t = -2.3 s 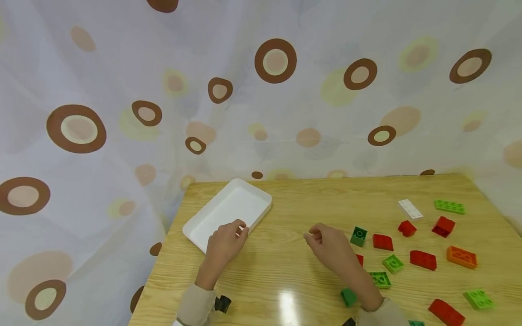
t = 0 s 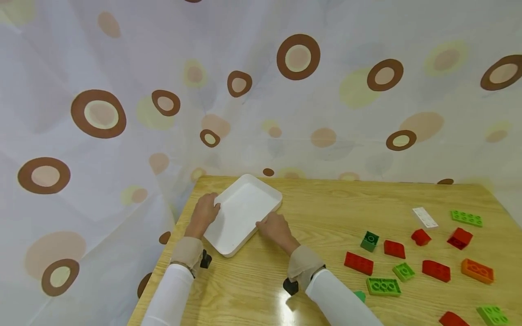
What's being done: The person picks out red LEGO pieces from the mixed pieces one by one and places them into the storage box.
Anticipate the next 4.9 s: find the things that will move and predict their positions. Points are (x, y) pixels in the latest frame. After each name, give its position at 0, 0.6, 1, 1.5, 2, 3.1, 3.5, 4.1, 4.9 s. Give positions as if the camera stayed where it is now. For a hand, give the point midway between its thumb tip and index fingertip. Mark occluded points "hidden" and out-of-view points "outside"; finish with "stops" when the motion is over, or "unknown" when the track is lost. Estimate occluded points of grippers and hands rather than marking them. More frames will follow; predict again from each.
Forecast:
white plastic tray: (241, 215) (241, 215) (241, 214) (240, 215) (243, 217) (263, 224) (271, 228) (286, 236) (299, 247)
left hand: (227, 198) (225, 199) (222, 199) (222, 201) (225, 204) (241, 218) (246, 224) (259, 235) (271, 249)
right hand: (267, 225) (267, 224) (268, 224) (273, 221) (278, 225) (306, 225) (314, 227) (328, 232) (339, 243)

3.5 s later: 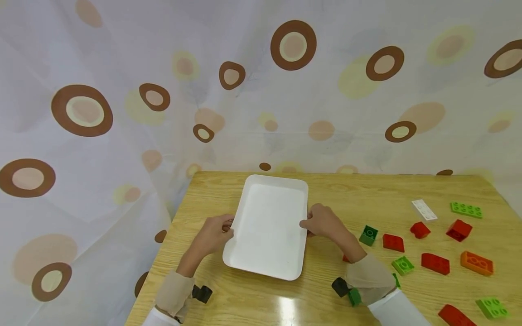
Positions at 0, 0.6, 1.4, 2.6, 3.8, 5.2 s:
white plastic tray: (268, 225) (283, 234) (297, 245) (303, 256) stops
long red rectangular brick: (347, 258) (347, 258) (347, 258) (347, 258) (355, 254) (318, 254)
left hand: (243, 222) (256, 233) (268, 246) (274, 256) stops
right hand: (312, 224) (326, 229) (337, 239) (338, 248) (356, 253) (320, 252)

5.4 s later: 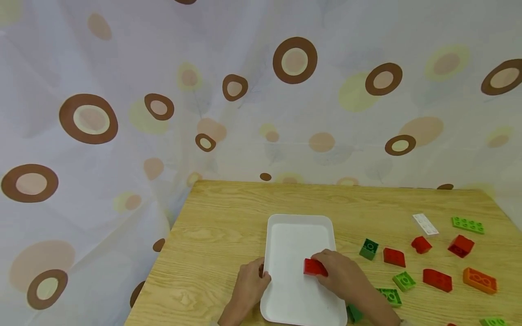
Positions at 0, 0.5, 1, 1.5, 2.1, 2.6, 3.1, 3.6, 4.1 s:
right hand: (318, 266) (316, 271) (315, 273) (315, 270) (343, 250) (372, 241) (383, 247) (384, 251) (385, 253)

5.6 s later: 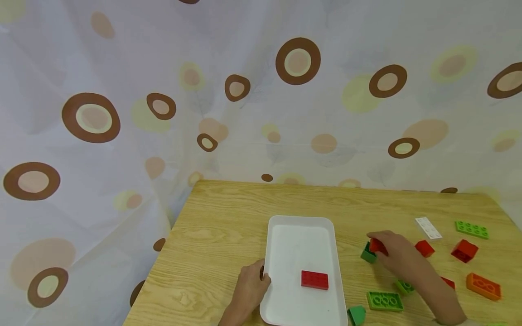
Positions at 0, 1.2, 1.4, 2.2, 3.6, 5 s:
short red sloped brick: (378, 246) (327, 249) (323, 252) (315, 261) stops
right hand: (372, 243) (326, 247) (321, 249) (315, 258) (315, 258) (397, 263)

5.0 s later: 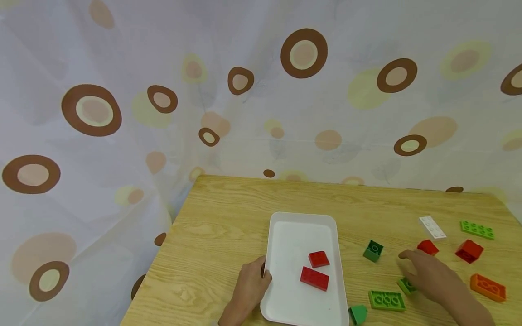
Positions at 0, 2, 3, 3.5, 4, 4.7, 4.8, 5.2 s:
red curved brick: hidden (437, 272) (393, 263) (360, 275) (334, 287) (321, 299) (321, 299) (320, 305)
right hand: (400, 262) (430, 269) (388, 260) (355, 273) (332, 287) (321, 299) (320, 300) (319, 306)

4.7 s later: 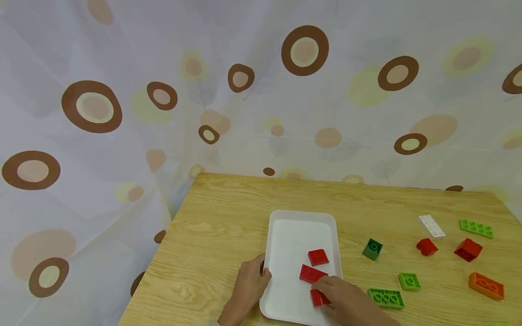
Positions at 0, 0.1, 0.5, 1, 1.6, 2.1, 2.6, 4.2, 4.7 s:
right hand: (320, 297) (319, 298) (318, 303) (316, 305) (325, 281) (354, 260) (379, 268) unknown

